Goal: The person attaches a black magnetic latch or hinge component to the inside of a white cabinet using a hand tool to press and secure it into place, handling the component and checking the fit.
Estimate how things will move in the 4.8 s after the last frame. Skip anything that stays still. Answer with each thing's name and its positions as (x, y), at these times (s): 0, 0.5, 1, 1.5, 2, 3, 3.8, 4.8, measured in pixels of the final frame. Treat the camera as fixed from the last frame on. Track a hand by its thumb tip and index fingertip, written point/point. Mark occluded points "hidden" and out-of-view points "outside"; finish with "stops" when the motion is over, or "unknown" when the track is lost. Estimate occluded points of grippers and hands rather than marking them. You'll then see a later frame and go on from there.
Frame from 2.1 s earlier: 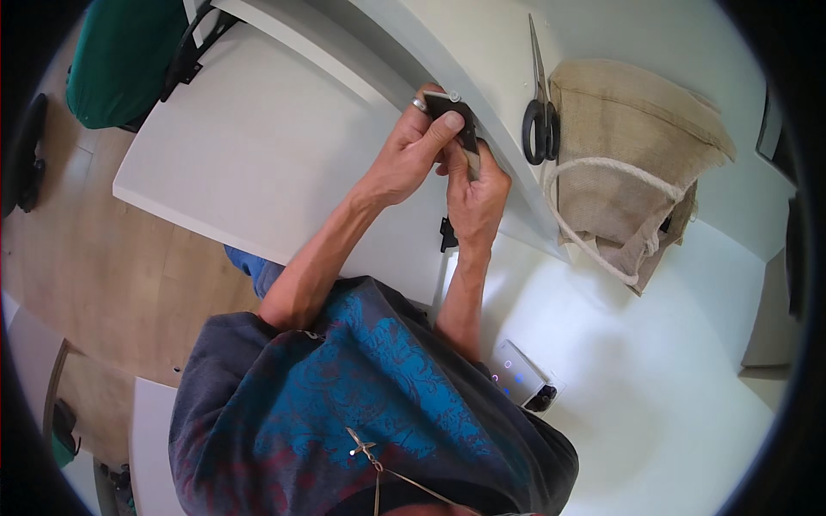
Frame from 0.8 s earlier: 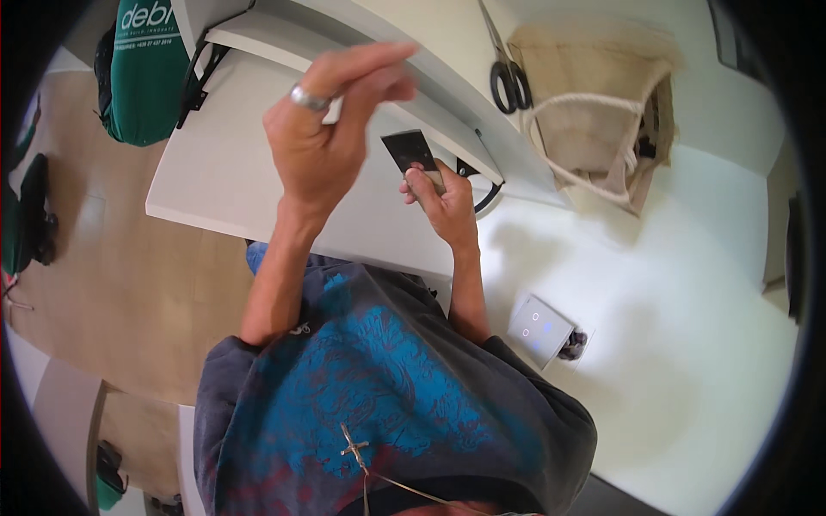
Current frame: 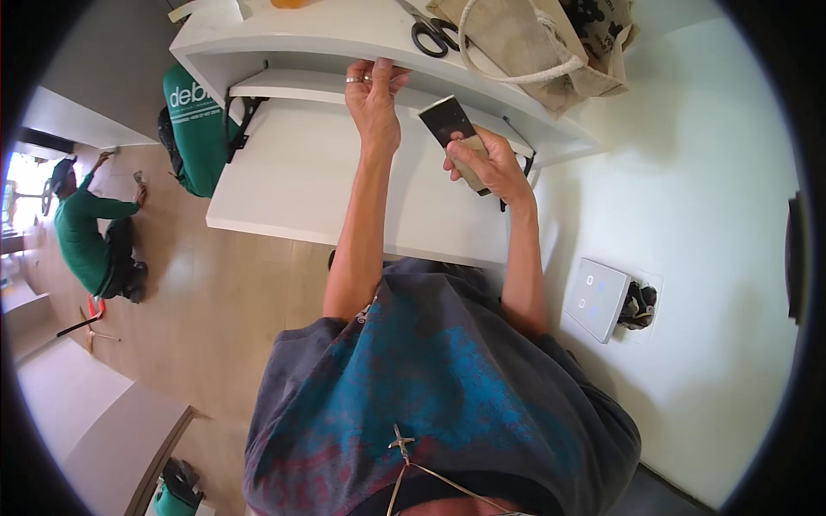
scraper with dark blade and wooden handle: (460, 143) (425, 98) (438, 97) (438, 98) (436, 97) (430, 90) stops
left hand: (379, 58)/(381, 56) (389, 82)/(399, 68) (414, 86)/(420, 80) (412, 85)/(417, 80) (416, 81)/(418, 80) (406, 75)/(409, 75) (402, 74)/(409, 76) (399, 74)/(408, 76)
right hand: (451, 144)/(446, 140) (427, 104)/(426, 100) (437, 103)/(437, 95) (433, 103)/(435, 96) (432, 102)/(436, 101) (422, 97)/(426, 103) stops

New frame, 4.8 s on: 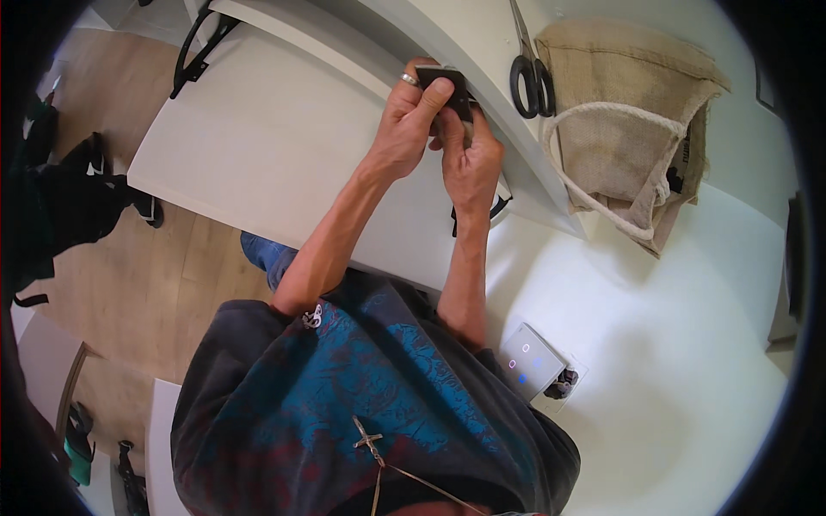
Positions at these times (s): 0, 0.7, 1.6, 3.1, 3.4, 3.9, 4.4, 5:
scraper with dark blade and wooden handle: (461, 110) (460, 106) (457, 105) (454, 100) stops
left hand: (442, 78)/(446, 81) (441, 72)/(441, 81) (440, 71)/(442, 76) (434, 65)/(436, 67) (432, 67)/(438, 71) (432, 63)/(436, 67) stops
right hand: (445, 109)/(445, 110) (443, 106)/(441, 104) (442, 103)/(443, 103) (439, 102)/(440, 98) (438, 105)/(439, 108) (437, 100)/(440, 100) (434, 96)/(437, 94) (437, 92)/(439, 90)

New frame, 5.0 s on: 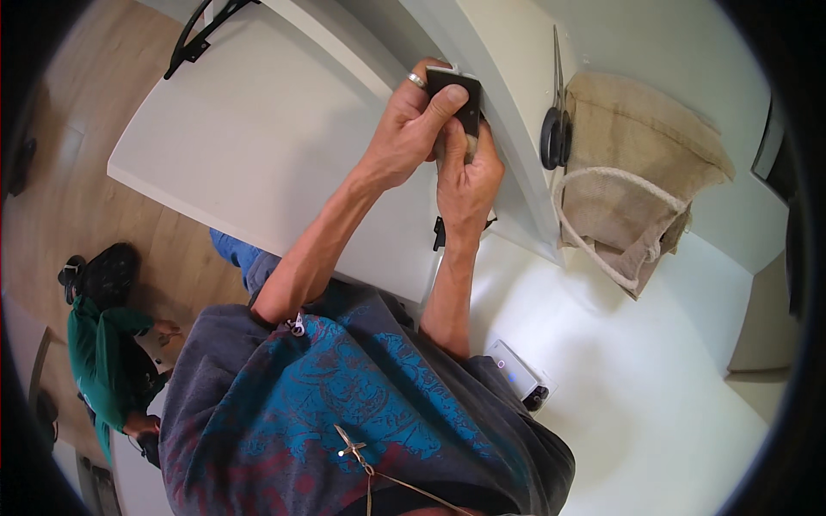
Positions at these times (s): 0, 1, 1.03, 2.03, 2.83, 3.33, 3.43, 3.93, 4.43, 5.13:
scraper with dark blade and wooden handle: (467, 125) (459, 122) (461, 122) (431, 113) (412, 207) (408, 261) (410, 257) (433, 236) (431, 239) (431, 216)
left hand: (457, 86)/(458, 90) (451, 82)/(452, 85) (451, 82)/(452, 85) (415, 60)/(427, 61) (631, 66)/(658, 64) (425, 26)/(423, 13) (421, 16)/(422, 8) (401, 4)/(408, 6) outside outside
right hand: (454, 117)/(452, 113) (446, 113)/(447, 106) (446, 113)/(447, 106) (415, 112)/(414, 107) (417, 206)/(403, 199) (416, 255)/(398, 242) (420, 254)/(402, 239) (434, 231)/(421, 219) (443, 233)/(424, 226) (432, 216)/(430, 194)

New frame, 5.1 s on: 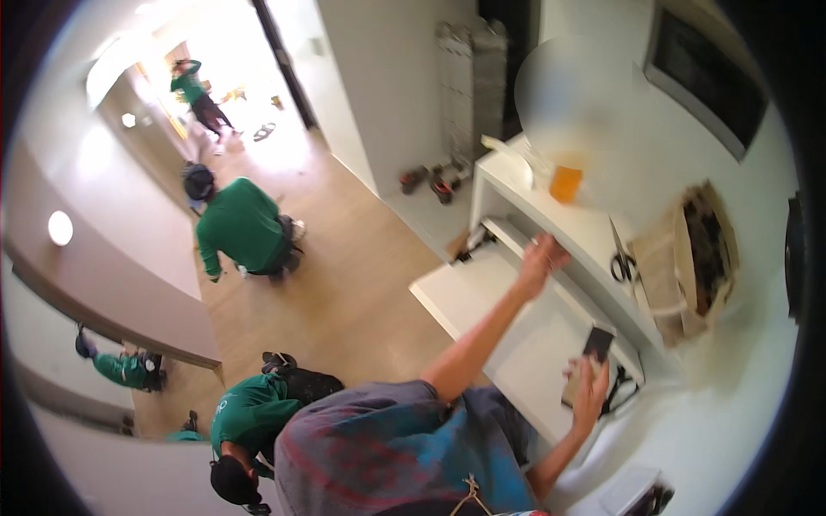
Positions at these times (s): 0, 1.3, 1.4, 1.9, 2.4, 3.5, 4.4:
scraper with dark blade and wooden handle: (589, 364) (578, 270) (578, 271) (579, 270) (576, 270) (573, 266) (564, 254)
left hand: (549, 233)/(560, 234) (566, 251)/(571, 251) (566, 252)/(570, 251) (565, 250)/(570, 248) (563, 248)/(567, 246) (560, 247)/(565, 244) (550, 233)/(554, 235)
right hand: (587, 360)/(589, 351) (573, 278)/(579, 269) (573, 279)/(579, 271) (573, 278)/(579, 276) (570, 277)/(574, 277) (568, 276)/(573, 273) (557, 264)/(562, 265)

